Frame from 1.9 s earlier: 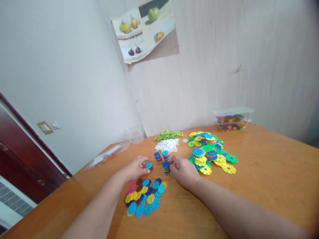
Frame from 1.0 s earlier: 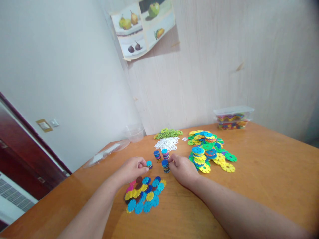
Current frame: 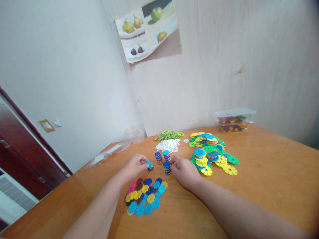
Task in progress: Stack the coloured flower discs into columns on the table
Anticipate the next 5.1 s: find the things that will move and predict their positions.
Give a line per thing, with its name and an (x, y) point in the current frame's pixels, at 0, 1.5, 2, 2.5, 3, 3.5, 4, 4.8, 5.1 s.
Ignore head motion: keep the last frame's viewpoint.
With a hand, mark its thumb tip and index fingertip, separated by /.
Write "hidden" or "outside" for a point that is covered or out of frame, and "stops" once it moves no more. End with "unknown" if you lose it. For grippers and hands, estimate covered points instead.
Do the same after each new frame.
dark blue flower disc: (148, 181) (146, 167) (150, 164) (150, 164) (150, 164) (150, 164) (150, 164) hidden hidden
brown flower disc: hidden (145, 179) (145, 179) (145, 179) (145, 179) (146, 179) (145, 166) (149, 163) (149, 163)
left hand: (150, 166)/(148, 164) (145, 165)/(144, 166) (149, 161)/(146, 163) (153, 168)/(151, 165) (149, 168)/(146, 165) (146, 181)/(143, 180) (145, 165)/(142, 165) (143, 165)/(141, 166) (143, 171)/(143, 168)

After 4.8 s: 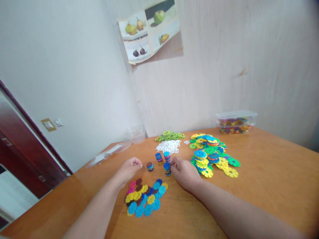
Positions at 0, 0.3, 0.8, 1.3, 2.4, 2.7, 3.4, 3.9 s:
brown flower disc: (139, 181) (139, 181) (140, 181) (144, 164) (150, 164) stops
left hand: (143, 166)/(142, 166) (143, 172)/(143, 168) (141, 183)/(139, 179) (144, 163)/(142, 163) (153, 168)/(150, 167) (154, 168)/(152, 161) (154, 167)/(153, 165) (153, 175)/(152, 174)

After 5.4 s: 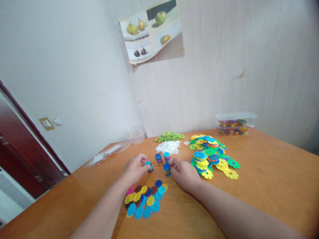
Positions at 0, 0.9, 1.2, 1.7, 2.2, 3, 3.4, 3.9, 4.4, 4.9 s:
dark blue flower disc: (159, 183) (158, 182) (157, 178) (147, 164) (148, 164) (148, 165) (149, 165) hidden hidden hidden
light blue flower disc: (162, 190) (162, 190) (162, 190) (162, 190) (162, 190) (162, 190) (162, 188) (147, 164) stops
left hand: (149, 166)/(146, 160) (156, 186)/(157, 182) (156, 177)/(155, 177) (146, 162)/(144, 163) (146, 163)/(145, 163) (156, 173)/(156, 172) (161, 193)/(161, 188) (146, 162)/(145, 166) (146, 162)/(145, 165) (156, 168)/(154, 171)

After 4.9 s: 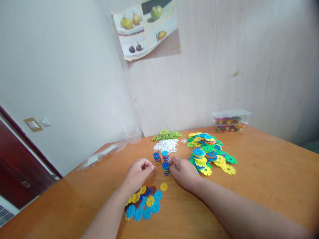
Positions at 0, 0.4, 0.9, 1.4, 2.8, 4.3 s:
yellow flower disc: (163, 187) (163, 185) (154, 168) (146, 163) stops
left hand: (154, 167)/(152, 170) (164, 189)/(161, 184) (153, 165)/(150, 168) (144, 162)/(144, 165) (151, 166)/(149, 163) (132, 160)/(130, 169)
right hand: (173, 167)/(170, 167) (173, 167)/(171, 167) (173, 167)/(171, 168) (173, 167)/(171, 168) (173, 168)/(171, 169) (166, 201)/(159, 196)

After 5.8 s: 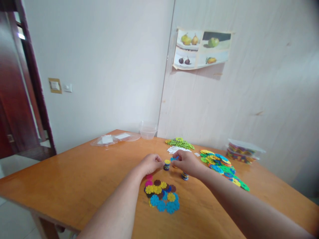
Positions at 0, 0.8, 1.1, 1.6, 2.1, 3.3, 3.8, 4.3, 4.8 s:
yellow flower disc: (150, 190) (150, 190) (150, 190) (150, 189) (161, 169) (167, 163) (167, 163) (167, 163) hidden
pink flower disc: (149, 183) (149, 183) (149, 183) (149, 183) (149, 183) (149, 183) (149, 181) (169, 158) (167, 162)
left hand: (166, 164)/(161, 165) (159, 166)/(160, 167) (159, 166)/(160, 167) (158, 165)/(159, 164) (158, 165)/(159, 165) (156, 162)/(158, 161) stops
right hand: (174, 163)/(174, 161) (177, 182)/(174, 178) (174, 189)/(170, 182) (150, 194)/(153, 188) (163, 175)/(161, 168) (153, 184)/(156, 182) (150, 184)/(154, 183) (168, 159)/(170, 160) (165, 164)/(164, 165)

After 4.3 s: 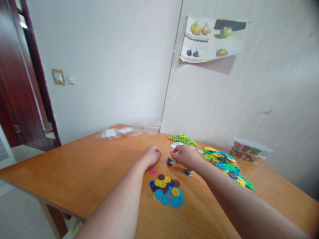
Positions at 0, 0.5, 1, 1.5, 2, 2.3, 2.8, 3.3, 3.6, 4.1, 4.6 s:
pink flower disc: (153, 171) (153, 171) (153, 172) (154, 172) (181, 159) (192, 163) stops
left hand: (160, 156)/(161, 157) (158, 155)/(160, 156) (156, 154)/(158, 153) (158, 153)/(159, 154) (160, 152)/(159, 155) (161, 153)/(161, 155) (162, 153)/(162, 156) (166, 150)/(165, 153) (175, 159)/(173, 151) (177, 161)/(175, 154) (175, 159)/(174, 155)
right hand: (172, 154)/(174, 155) (169, 159)/(168, 160) (155, 177)/(156, 174) (156, 178)/(157, 171) (184, 159)/(183, 158) (195, 162)/(195, 163) (196, 162)/(197, 163) (201, 176)/(202, 182) (200, 181)/(198, 186) stops

